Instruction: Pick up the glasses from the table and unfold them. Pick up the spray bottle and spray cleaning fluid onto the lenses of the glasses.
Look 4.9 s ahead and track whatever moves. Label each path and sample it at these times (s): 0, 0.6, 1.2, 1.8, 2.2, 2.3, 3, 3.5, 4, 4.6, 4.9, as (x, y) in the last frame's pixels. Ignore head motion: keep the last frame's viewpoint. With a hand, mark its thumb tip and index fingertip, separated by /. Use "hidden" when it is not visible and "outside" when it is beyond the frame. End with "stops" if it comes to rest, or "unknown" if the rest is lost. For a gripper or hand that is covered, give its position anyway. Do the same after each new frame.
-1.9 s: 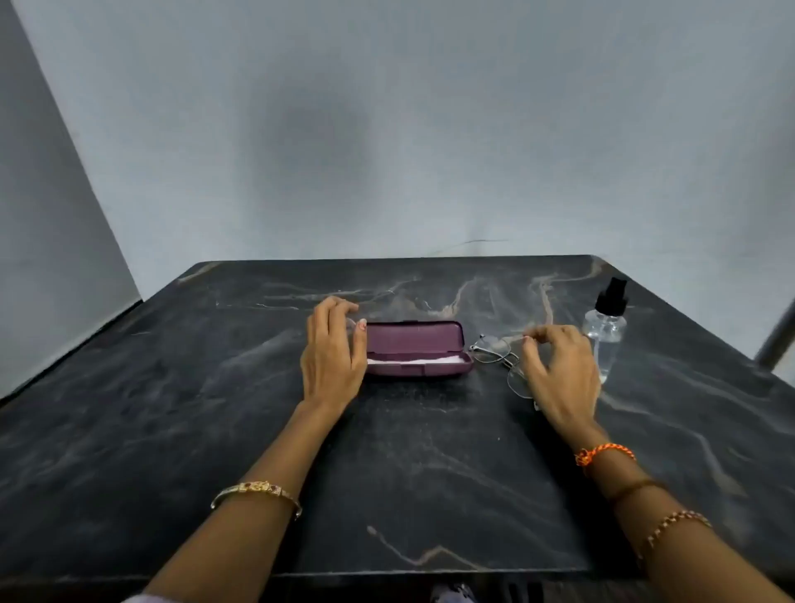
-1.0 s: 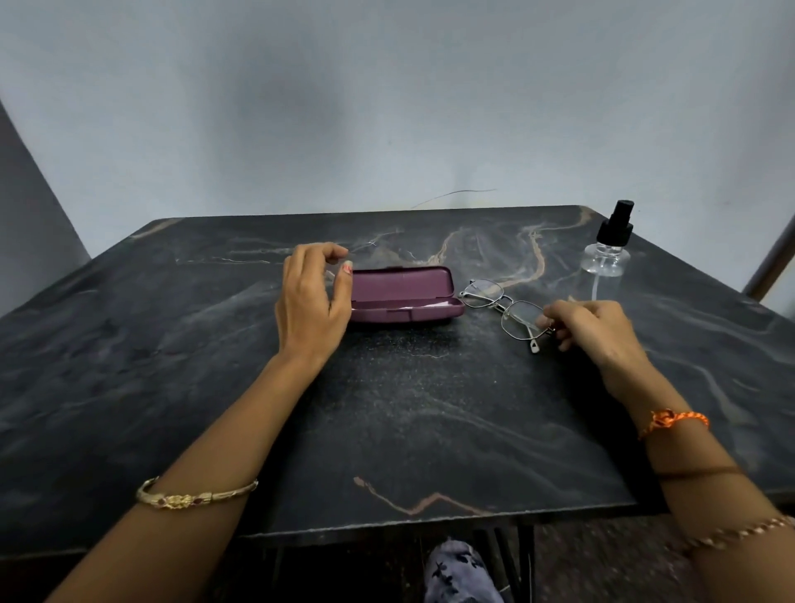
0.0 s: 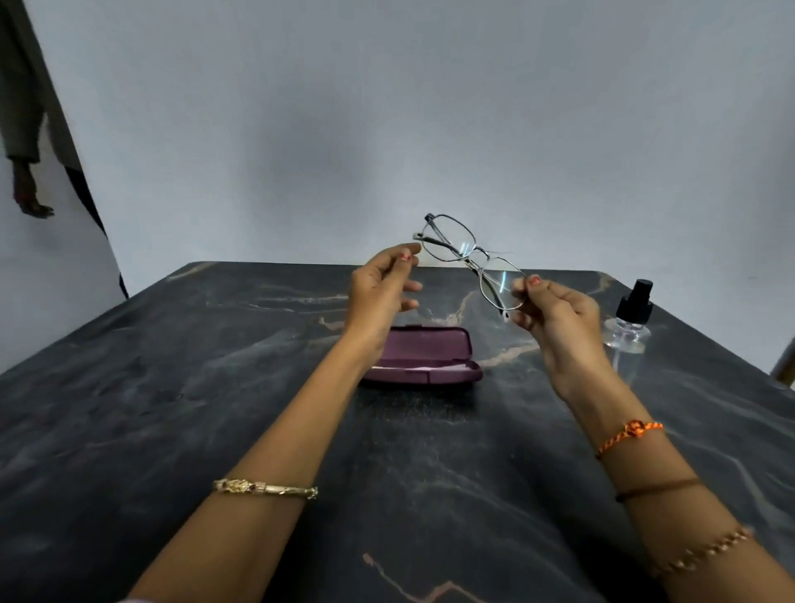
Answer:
metal-framed glasses: (475, 260) (451, 276) (469, 288) (489, 277) (516, 258) (518, 258) (540, 278) (538, 273) (532, 258) (550, 243) (555, 249)
left hand: (408, 254)/(420, 246) (392, 260)/(402, 254) (408, 275)/(420, 272) (427, 278)/(420, 270) (443, 256)/(439, 250) (443, 252)/(443, 243) (472, 281)/(472, 288) (477, 278)/(473, 253) (461, 244)/(457, 235) (482, 239)/(471, 245) (489, 251)/(481, 259)
right hand: (526, 279)/(513, 286) (502, 281)/(490, 297) (540, 271)/(505, 286) (568, 273)/(529, 277) (607, 243)/(565, 258) (608, 240)/(568, 263) (619, 240)/(581, 261) (611, 246)/(587, 261) (608, 247)/(587, 246) (636, 242)/(631, 227) (600, 299)/(673, 259)

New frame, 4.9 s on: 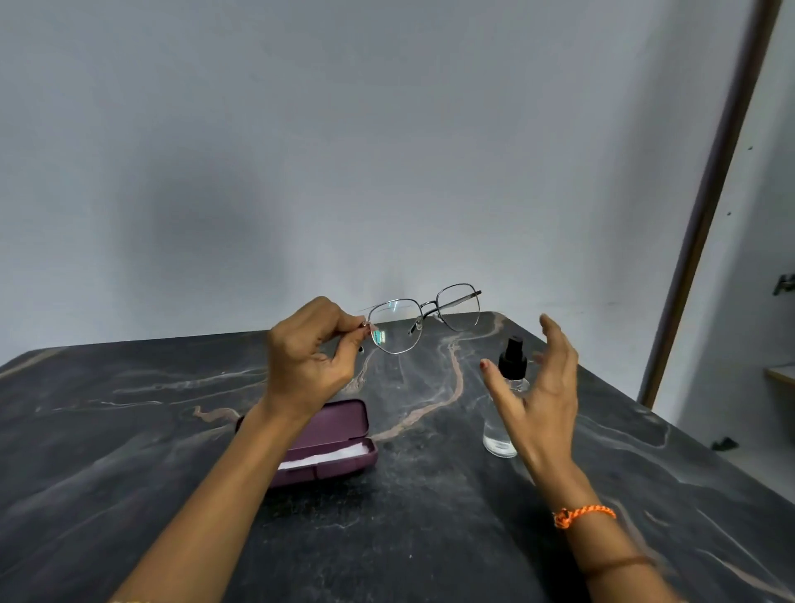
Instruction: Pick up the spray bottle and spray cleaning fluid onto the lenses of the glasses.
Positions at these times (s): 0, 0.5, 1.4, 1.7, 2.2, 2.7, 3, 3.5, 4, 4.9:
metal-framed glasses: (427, 316) (428, 339) (431, 348) (430, 348) (429, 349) (410, 336) (407, 335) (410, 338) (412, 341) (257, 350)
clear spray bottle with black nozzle: (509, 395) (500, 393) (464, 394) (466, 394) (469, 396) (496, 391) (493, 392) (513, 388) (504, 398) (504, 398)
left hand: (362, 323)/(355, 334) (367, 336)/(360, 343) (370, 339)/(364, 348) (371, 339)/(365, 347) (368, 338)/(361, 346) (351, 330)/(344, 338) (348, 331)/(341, 338) (344, 329)/(340, 333) (346, 332)/(342, 333) (178, 356)/(175, 357)
right hand: (480, 358)/(535, 312) (476, 376)/(510, 319) (437, 387)/(452, 329) (437, 384)/(455, 324) (442, 383)/(465, 328) (472, 377)/(497, 319) (466, 378)/(492, 326) (481, 373)/(543, 325) (467, 384)/(522, 330) (327, 439)/(333, 436)

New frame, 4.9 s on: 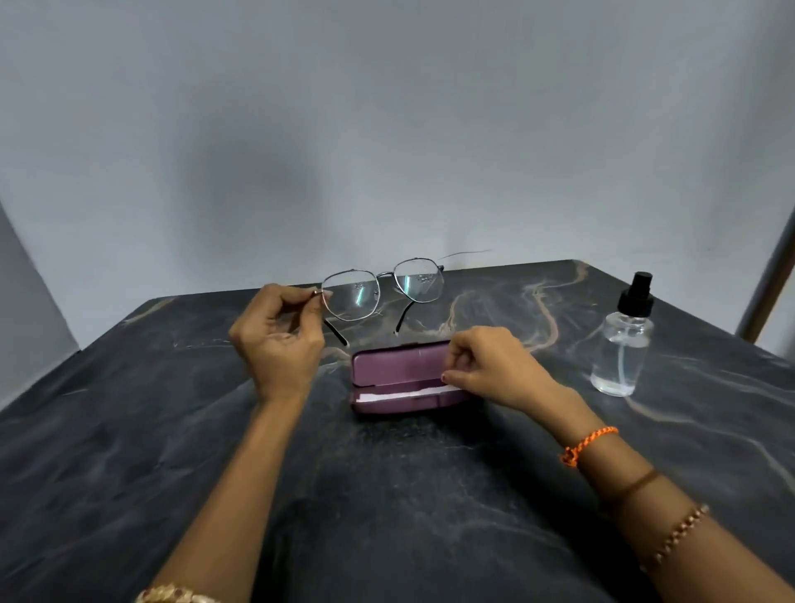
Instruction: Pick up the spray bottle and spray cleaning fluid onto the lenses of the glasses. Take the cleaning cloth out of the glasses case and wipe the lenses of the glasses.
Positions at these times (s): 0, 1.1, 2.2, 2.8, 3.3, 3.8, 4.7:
metal-framed glasses: (385, 286) (402, 287) (429, 295) (462, 303) (461, 318) (464, 314) (488, 306)
white cleaning cloth: (407, 394) (431, 358) (487, 299) (476, 295) (471, 309) (483, 309) (507, 297)
left hand: (317, 291)/(315, 292) (330, 278)/(319, 275) (365, 296)/(356, 300) (397, 311)/(391, 319) (396, 315)/(390, 327) (392, 315)/(387, 325) (427, 315)/(430, 295)
right hand: (442, 373)/(448, 371) (460, 333)/(465, 350) (525, 309)/(499, 288) (493, 304)/(507, 286) (495, 294)/(484, 290) (504, 308)/(495, 290) (519, 285)/(526, 280)

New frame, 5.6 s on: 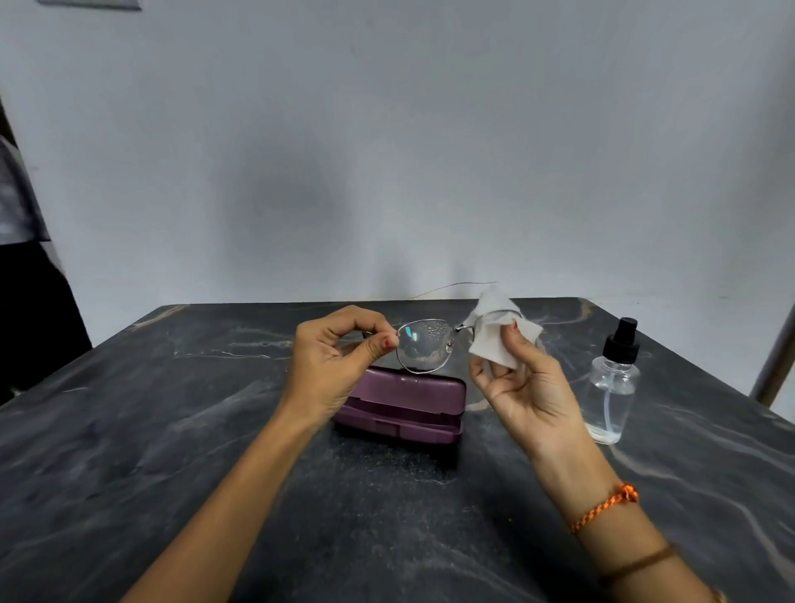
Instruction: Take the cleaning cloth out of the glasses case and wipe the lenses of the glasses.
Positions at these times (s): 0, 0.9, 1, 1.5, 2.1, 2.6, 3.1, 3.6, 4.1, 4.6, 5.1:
white cleaning cloth: (502, 328) (509, 330) (504, 330) (514, 327) (505, 336) (501, 335) (515, 325) (503, 342) (507, 333) (512, 334) (506, 345)
left hand: (399, 338)/(398, 333) (414, 345)/(417, 327) (410, 341)/(417, 326) (407, 339)/(414, 329) (404, 339)/(405, 324) (403, 337)/(403, 312) (405, 341)/(405, 331) (407, 344)/(408, 323) (409, 344)/(410, 331) (408, 347)/(410, 333) (397, 336)/(400, 323)
right hand: (498, 326)/(510, 317) (498, 321)/(508, 310) (496, 320)/(502, 311) (511, 313)/(515, 312) (493, 330)/(499, 319) (494, 320)/(495, 323) (510, 322)/(513, 308) (496, 348)/(494, 331) (504, 330)/(503, 316) (502, 319)/(502, 319) (502, 340)/(492, 333)

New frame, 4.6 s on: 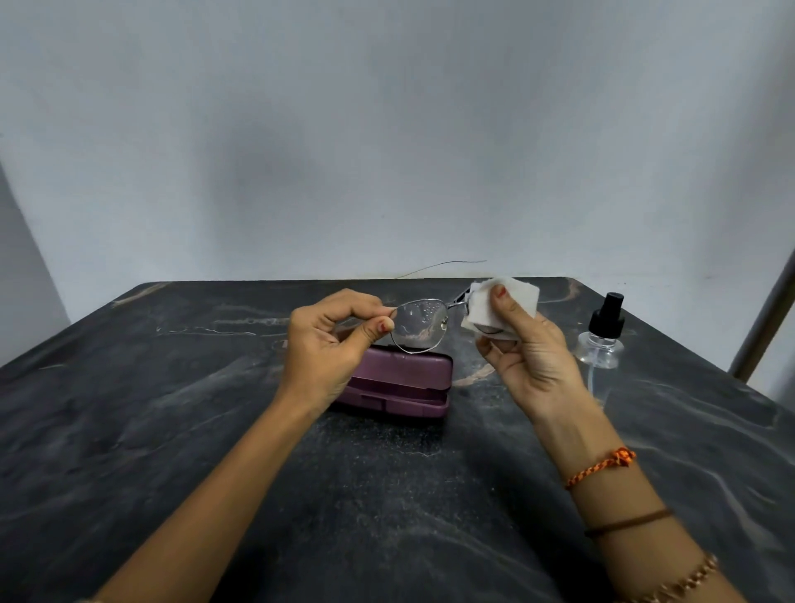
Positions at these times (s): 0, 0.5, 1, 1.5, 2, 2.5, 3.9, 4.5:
metal-framed glasses: (452, 315) (445, 311) (416, 290) (399, 263) (422, 275) (456, 286) (467, 314) (472, 303)
white cleaning cloth: (499, 308) (493, 319) (471, 304) (432, 322) (418, 325) (437, 322) stops
left hand: (394, 320)/(396, 306) (383, 309)/(385, 295) (357, 290)/(355, 281) (345, 282)/(338, 275) (365, 296)/(365, 288) (403, 314)/(399, 303) (407, 319)/(405, 308) (419, 330)/(416, 318)
right hand: (489, 293)/(489, 293) (489, 314)/(479, 307) (481, 293)/(472, 291) (443, 308)/(427, 310) (438, 307)/(410, 311) (436, 305)/(422, 303) (430, 320)/(420, 309) (434, 311)/(425, 309)

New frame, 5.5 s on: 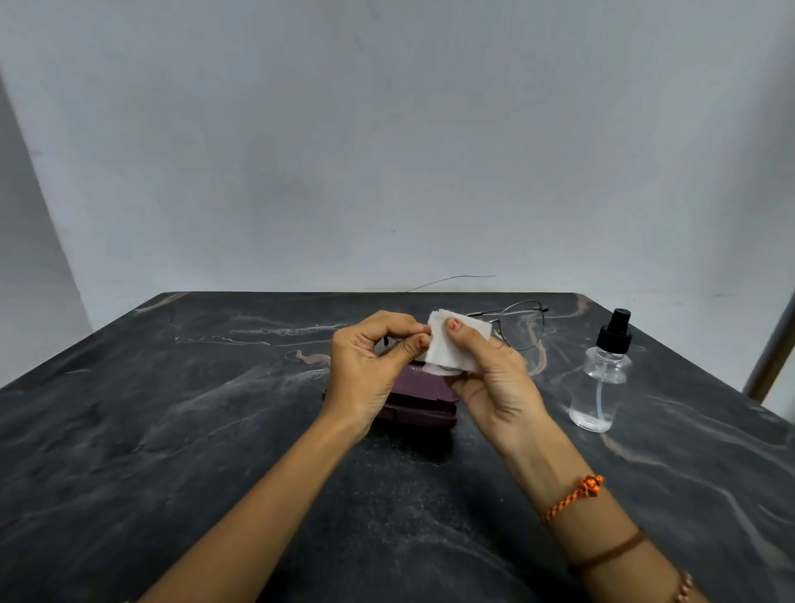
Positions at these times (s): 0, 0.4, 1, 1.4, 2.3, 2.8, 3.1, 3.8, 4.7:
metal-framed glasses: (492, 321) (491, 321) (494, 320) (486, 313) (489, 314) (490, 326) (479, 318) (460, 296) (430, 300)
white cleaning cloth: (456, 342) (450, 343) (458, 345) (455, 348) (460, 348) (460, 342) (449, 350) (459, 351) (503, 377)
left hand: (432, 341)/(435, 328) (428, 344)/(427, 329) (426, 344)/(431, 327) (415, 340)/(422, 317) (418, 342)/(425, 319) (419, 345)/(427, 326) (411, 334)/(421, 319) (399, 328)/(404, 312) (368, 314)/(367, 296)
right hand: (442, 326)/(436, 320) (439, 331)/(427, 321) (445, 326)/(439, 319) (440, 346)/(435, 333) (441, 336)/(441, 330) (451, 316)/(438, 318) (434, 345)/(427, 335) (446, 337)/(435, 339) (498, 359)/(504, 352)

